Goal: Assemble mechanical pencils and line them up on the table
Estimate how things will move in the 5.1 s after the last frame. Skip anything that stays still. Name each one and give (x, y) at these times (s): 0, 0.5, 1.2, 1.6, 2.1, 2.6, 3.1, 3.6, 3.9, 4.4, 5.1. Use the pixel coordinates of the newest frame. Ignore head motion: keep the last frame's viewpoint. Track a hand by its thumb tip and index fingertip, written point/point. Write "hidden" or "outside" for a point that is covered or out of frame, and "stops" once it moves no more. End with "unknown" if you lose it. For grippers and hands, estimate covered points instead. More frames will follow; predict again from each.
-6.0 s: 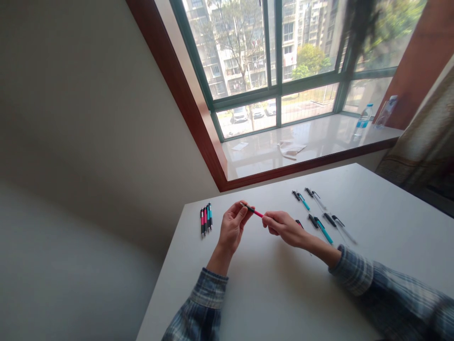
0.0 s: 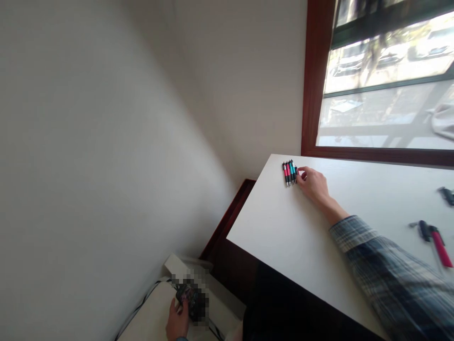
black pencil grip section: (424, 231) (424, 231) (424, 231) (424, 231) (424, 231) (424, 231) (424, 231) (424, 231) (424, 231) (424, 231) (410, 212)
left hand: (184, 297)/(178, 297) (200, 231)/(201, 227) (288, 155)/(292, 158) (292, 154)/(294, 154) (346, 172)/(349, 168) (398, 201)/(405, 190) (398, 205)/(412, 198) (387, 208)/(410, 204) (385, 210)/(409, 206) (409, 213)/(411, 206) (406, 212)/(409, 210)
right hand: (299, 176)/(297, 171) (299, 173)/(297, 168) (295, 172)/(292, 170) (294, 172)/(291, 169) (414, 170)/(402, 167) outside/(453, 179) (452, 181)/(443, 180) outside (452, 193)/(453, 187) (425, 200)/(418, 201) (413, 223)/(411, 204)

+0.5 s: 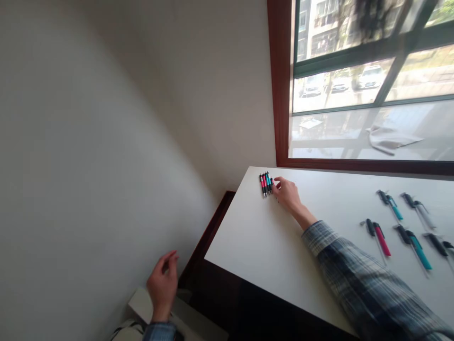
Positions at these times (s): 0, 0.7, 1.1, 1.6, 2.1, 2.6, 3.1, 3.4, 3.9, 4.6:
black pencil grip section: (370, 227) (370, 227) (370, 227) (370, 227) (370, 227) (370, 227) (370, 227) (370, 227) (370, 227) (364, 216)
left hand: (176, 258)/(177, 252) (265, 169)/(269, 172) (269, 169)/(271, 168) (313, 184)/(315, 181) (354, 207)/(358, 197) (354, 211)/(363, 204) (347, 214)/(363, 209) (346, 216)/(363, 211) (363, 217)/(364, 211) (361, 216)/(363, 214)
right hand: (276, 186)/(274, 181) (272, 186)/(269, 184) (271, 185)/(269, 183) (361, 180)/(354, 178) (393, 187)/(388, 186) (386, 188)/(381, 187) (392, 196)/(392, 192) (389, 197)/(390, 192) (371, 205)/(367, 206) (366, 225)/(364, 209)

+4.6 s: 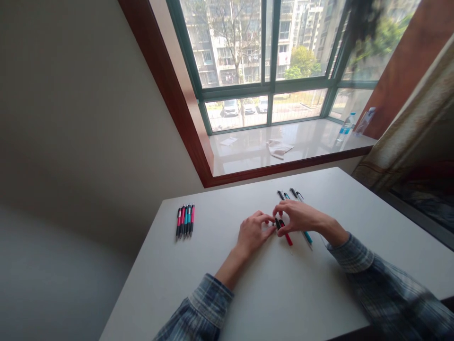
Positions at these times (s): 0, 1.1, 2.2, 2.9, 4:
black pencil grip section: (277, 224) (266, 207) (263, 210) stops
left hand: (274, 227)/(275, 224) (259, 212)/(255, 210) (260, 214)/(256, 212) stops
right hand: (279, 235)/(275, 219) (271, 210)/(267, 207) (267, 211)/(265, 209) (266, 212)/(267, 215) (267, 213)/(268, 214)

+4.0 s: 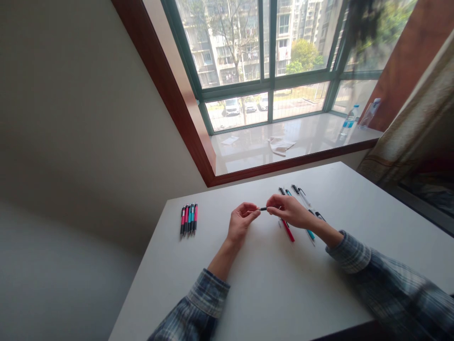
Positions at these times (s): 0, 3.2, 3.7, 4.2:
left hand: (261, 212)/(256, 210) (262, 206)/(262, 206) stops
right hand: (267, 209)/(268, 211) outside unknown

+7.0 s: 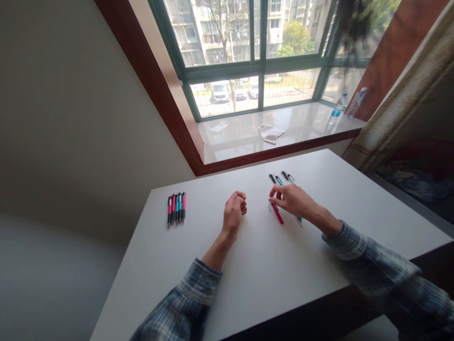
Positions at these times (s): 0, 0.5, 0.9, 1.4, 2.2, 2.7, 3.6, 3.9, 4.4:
pink pencil barrel with black clip: (277, 213) (277, 213) (277, 213) (283, 212) (259, 200) (250, 192) (253, 196) (255, 198) (257, 200)
left hand: (245, 201)/(245, 201) (265, 213)/(263, 204) (269, 213)/(265, 204) (266, 212)/(266, 204) (264, 204)/(266, 202) (246, 189)/(249, 189) (255, 198)/(258, 192) (256, 202)/(259, 191) (260, 203)/(262, 195)
right hand: (270, 200)/(272, 200) (271, 200)/(273, 200) (269, 203)/(271, 200) (271, 203)/(272, 203) (267, 191)/(267, 194) (267, 191)/(266, 192) (267, 197)/(266, 197) (266, 193)/(263, 191) (264, 197)/(261, 196)

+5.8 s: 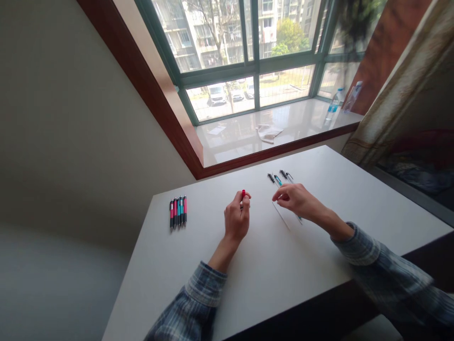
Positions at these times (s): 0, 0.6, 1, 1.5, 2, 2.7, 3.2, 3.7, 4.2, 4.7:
pink pencil barrel with black clip: (243, 195) (244, 196) (243, 198) (242, 198) (238, 202) (238, 202) (240, 203) (239, 204) (237, 204) (241, 203)
thin white refill tube: (282, 217) (278, 213) (269, 211) (260, 204) (251, 201) (249, 207) (248, 197) stops
right hand: (279, 200)/(273, 203) (278, 212)/(275, 208) (273, 212)/(269, 211) (258, 201)/(255, 196) (252, 197)/(254, 194) (254, 196)/(256, 192) (254, 197)/(253, 192) (255, 199)/(254, 189) (255, 198)/(256, 189) (257, 189)/(260, 181)

